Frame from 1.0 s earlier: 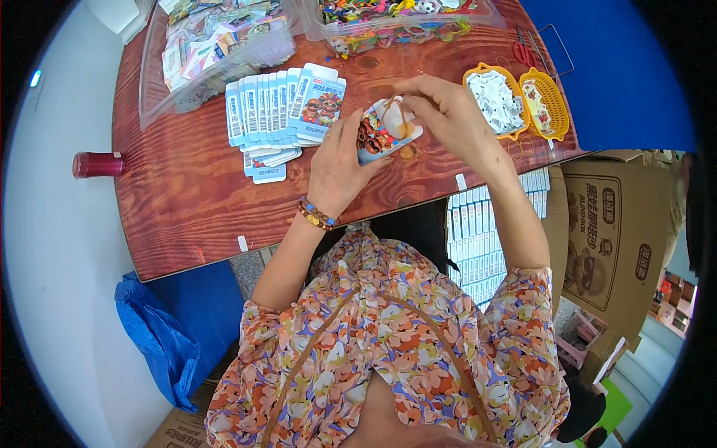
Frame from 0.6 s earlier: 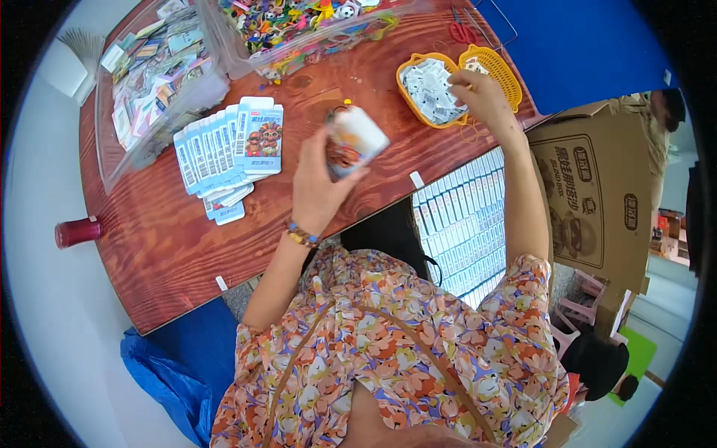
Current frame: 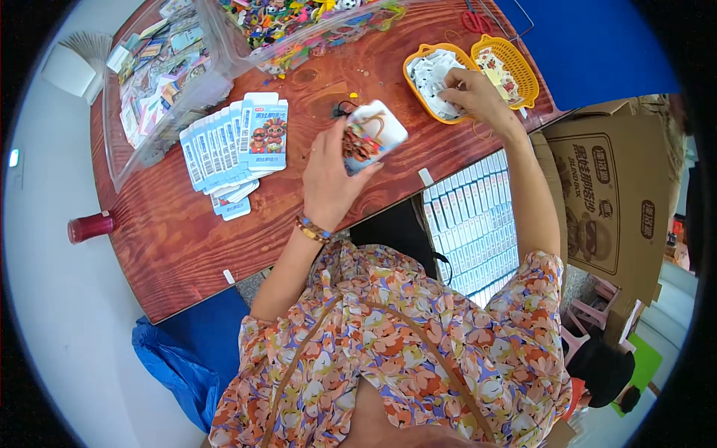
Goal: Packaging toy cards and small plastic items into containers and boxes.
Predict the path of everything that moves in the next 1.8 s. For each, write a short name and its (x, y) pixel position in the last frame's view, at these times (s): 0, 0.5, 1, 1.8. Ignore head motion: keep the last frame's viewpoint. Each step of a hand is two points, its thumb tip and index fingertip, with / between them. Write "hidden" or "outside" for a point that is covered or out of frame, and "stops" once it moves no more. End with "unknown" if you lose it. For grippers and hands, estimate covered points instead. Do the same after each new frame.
light blue cartoon toy box: (372, 137) (373, 134) (384, 126) (385, 132)
small white packet: hidden (452, 73) (390, 109) hidden
left hand: (376, 166)/(345, 122) (374, 165)/(345, 116) (387, 154)/(361, 103) (386, 162)/(359, 109)
right hand: (444, 94)/(449, 97) (460, 79)/(463, 85) (402, 125)/(407, 123) (422, 117)/(397, 109)

